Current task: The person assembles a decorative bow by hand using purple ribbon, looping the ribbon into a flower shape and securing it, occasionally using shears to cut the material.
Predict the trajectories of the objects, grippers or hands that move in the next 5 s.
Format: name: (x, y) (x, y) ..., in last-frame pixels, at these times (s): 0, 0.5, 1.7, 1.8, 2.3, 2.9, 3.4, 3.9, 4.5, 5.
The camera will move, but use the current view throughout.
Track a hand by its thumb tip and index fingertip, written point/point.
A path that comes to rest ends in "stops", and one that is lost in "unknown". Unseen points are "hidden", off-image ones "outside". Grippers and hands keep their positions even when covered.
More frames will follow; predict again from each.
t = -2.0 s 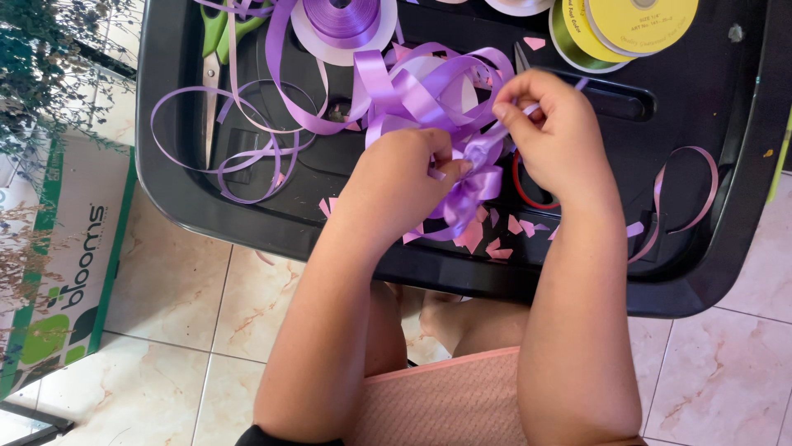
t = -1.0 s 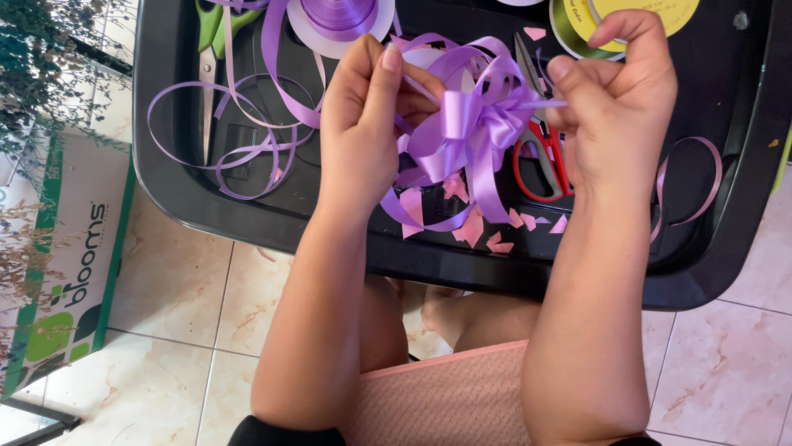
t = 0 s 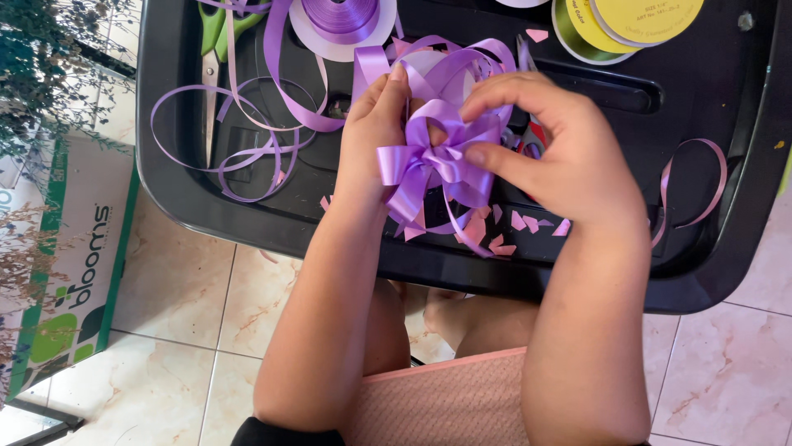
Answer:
purple ribbon bow: (438, 159) (472, 127) (412, 53) (408, 58) (397, 48) (420, 77) (432, 109) stops
left hand: (401, 67)/(409, 104) (445, 152)/(460, 81) (409, 54)/(404, 84) (401, 51)/(397, 87) (381, 51)/(376, 74) (436, 71)/(428, 20) (460, 111)/(469, 73) (439, 85)/(469, 100) (453, 93)/(474, 93) (473, 106)/(458, 98)
right hand: (471, 137)/(470, 118) (506, 111)/(513, 106) (467, 116)/(501, 87) (418, 143)/(442, 106) (448, 109)/(439, 93) (453, 99)/(508, 51) (493, 82)/(545, 44) (493, 83)/(541, 48) (495, 82)/(542, 49) (496, 95)/(532, 47)

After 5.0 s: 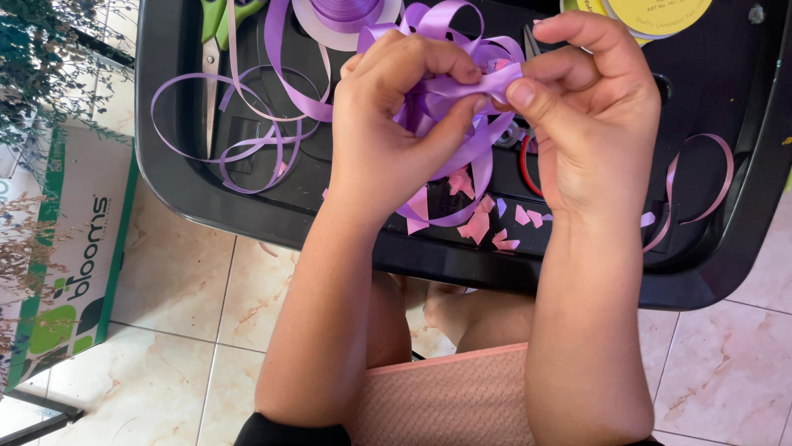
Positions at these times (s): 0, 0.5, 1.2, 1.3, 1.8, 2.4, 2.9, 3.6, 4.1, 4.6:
purple ribbon bow: (443, 99) (434, 102) (419, 89) (415, 83) (411, 87) (406, 92) (403, 94) (400, 92) (393, 143) hidden
red-handled scissors: (532, 146) (532, 146) (532, 146) (546, 116) (541, 71) (461, 138) (477, 140) (488, 126) (556, 201) (587, 196)
left hand: (484, 95)/(469, 87) (475, 101)/(466, 98) (449, 79)/(444, 93) (435, 75)/(434, 92) (431, 78)/(430, 88) (423, 83)/(423, 94) (424, 86)/(418, 103) (415, 85)/(411, 95) (387, 146)/(402, 144) (365, 55)/(388, 59)
right hand: (506, 85)/(545, 35) (520, 83)/(515, 73) (554, 109)/(561, 103) (547, 162)/(574, 125) (559, 112)/(562, 67) (514, 209)/(468, 141) (488, 181)/(474, 136) (481, 153)/(485, 131) (518, 197)/(535, 175) (531, 186)/(555, 156)

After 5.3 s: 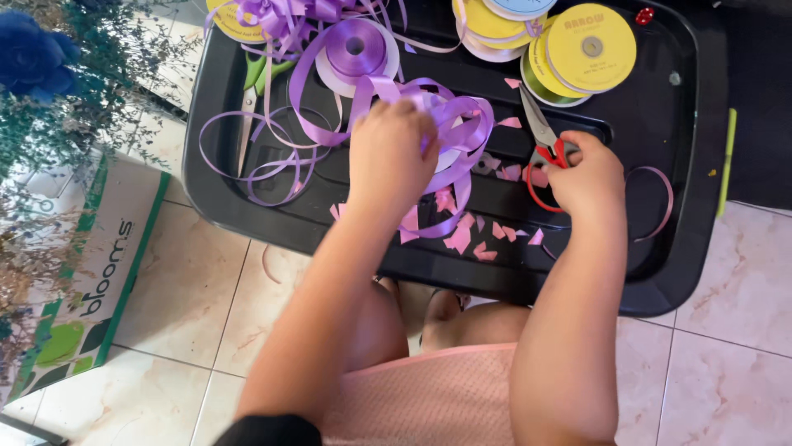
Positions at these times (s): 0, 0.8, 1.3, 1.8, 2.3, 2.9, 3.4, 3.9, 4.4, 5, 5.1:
red-handled scissors: (547, 144) (490, 93) stops
long purple satin ribbon: (443, 130) (435, 132) (464, 106) (471, 154) (427, 142) (426, 151) (444, 133) (426, 128) (441, 140) (443, 130) (444, 128)
left hand: (431, 151)/(424, 150) (481, 163)/(477, 183) (290, 107)/(305, 139) (468, 144)/(471, 117) (392, 117)/(405, 116) (402, 121)/(418, 128) (443, 119)/(416, 158) (424, 114)/(413, 148) (445, 136)/(445, 146) (443, 130)/(444, 137) (445, 130)/(443, 136)
right hand: (549, 167)/(562, 137) (492, 145)/(470, 155) (764, 166)/(756, 182) (495, 143)/(508, 123) (467, 168)/(463, 168) (449, 178)/(453, 175) (460, 121)/(465, 141) (453, 145)/(456, 131) (455, 145)/(462, 133) (454, 136)/(465, 138) (455, 133)/(463, 132)

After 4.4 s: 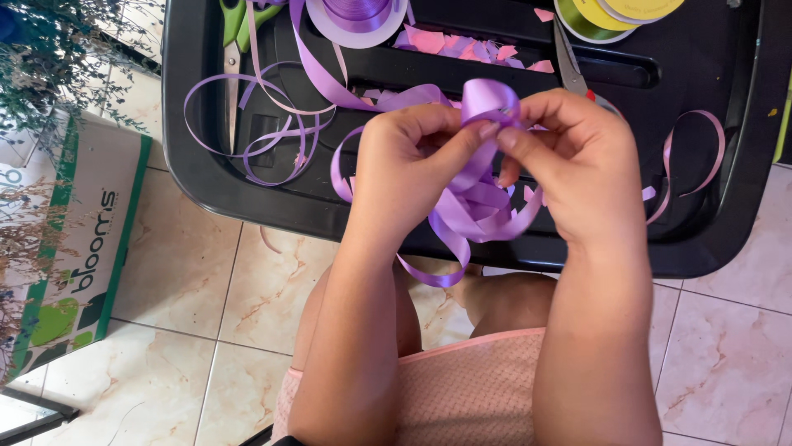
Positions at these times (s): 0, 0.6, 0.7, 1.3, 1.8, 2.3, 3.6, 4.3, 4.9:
long purple satin ribbon: (488, 136) (490, 124) (493, 121) (493, 114) (497, 111) (466, 107) (495, 119) (474, 125) (489, 157)
left hand: (489, 128)/(486, 139) (486, 118)/(486, 128) (488, 119)/(485, 127) (483, 110)/(482, 118) (487, 116)/(485, 115) (447, 96)/(447, 106) (486, 128)/(479, 141) (458, 119)/(457, 134) (461, 183)/(460, 193)
right hand: (496, 136)/(508, 121) (497, 125)/(511, 128) (499, 121)/(509, 119) (487, 127)/(502, 117) (498, 116)/(510, 117) (496, 136)/(511, 112) (526, 127)/(540, 98) (563, 91)/(577, 89) (548, 101)/(553, 90)

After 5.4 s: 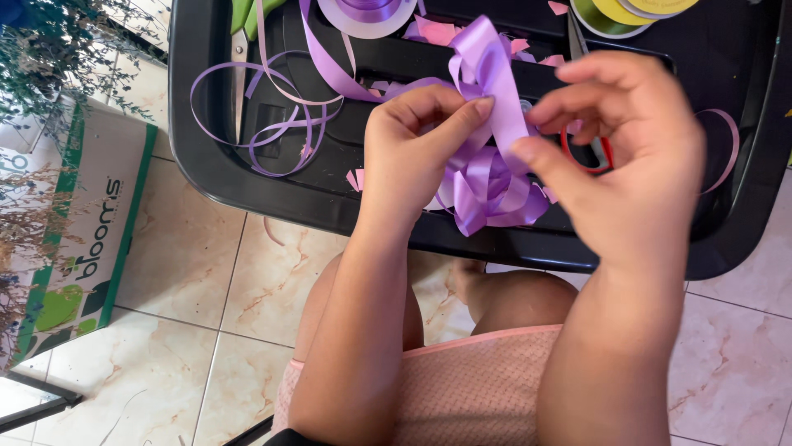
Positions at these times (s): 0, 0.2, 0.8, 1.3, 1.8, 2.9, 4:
long purple satin ribbon: (493, 111) (495, 110) (507, 125) (537, 116) (540, 126) (537, 123) (522, 120)
left hand: (489, 104)/(476, 124) (485, 108)/(481, 122) (524, 132)/(515, 144) (529, 125)/(529, 113) (531, 136)/(532, 140) (526, 128)/(503, 163) (482, 104)/(490, 105)
right hand: (527, 124)/(567, 81) (534, 118)/(540, 88) (523, 139)/(528, 130) (605, 109)/(601, 121) (536, 135)/(596, 108) (543, 137)/(556, 113) (529, 130)/(539, 99)

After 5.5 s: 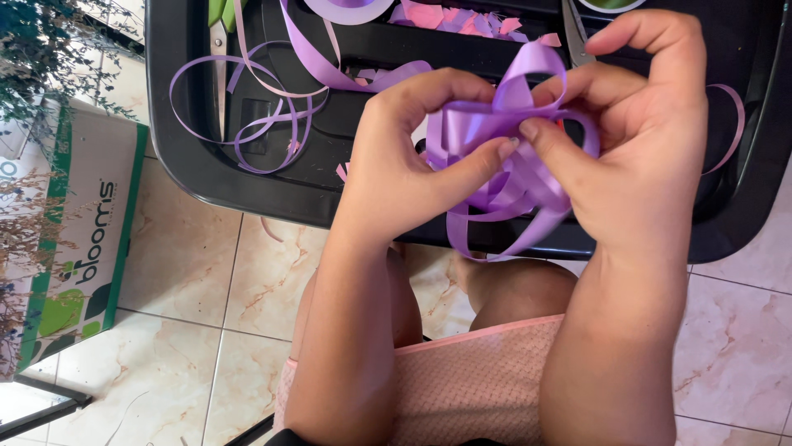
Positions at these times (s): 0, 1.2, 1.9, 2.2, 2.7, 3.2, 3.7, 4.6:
long purple satin ribbon: (514, 126) (507, 71) (506, 108) (513, 151) (506, 147) (504, 169) (559, 132) (517, 99)
left hand: (504, 139)/(494, 105) (474, 95)/(476, 96) (482, 110)/(477, 116) (503, 151)/(481, 163) (498, 143)/(500, 149) (500, 167)/(496, 163) (436, 89)/(472, 45) (451, 90)/(458, 122)
right hand: (517, 117)/(599, 53) (506, 94)/(528, 81) (609, 65)/(638, 55) (516, 166)/(522, 134) (505, 160)/(517, 136) (511, 182)/(509, 164) (585, 138)/(571, 109) (526, 102)/(549, 80)

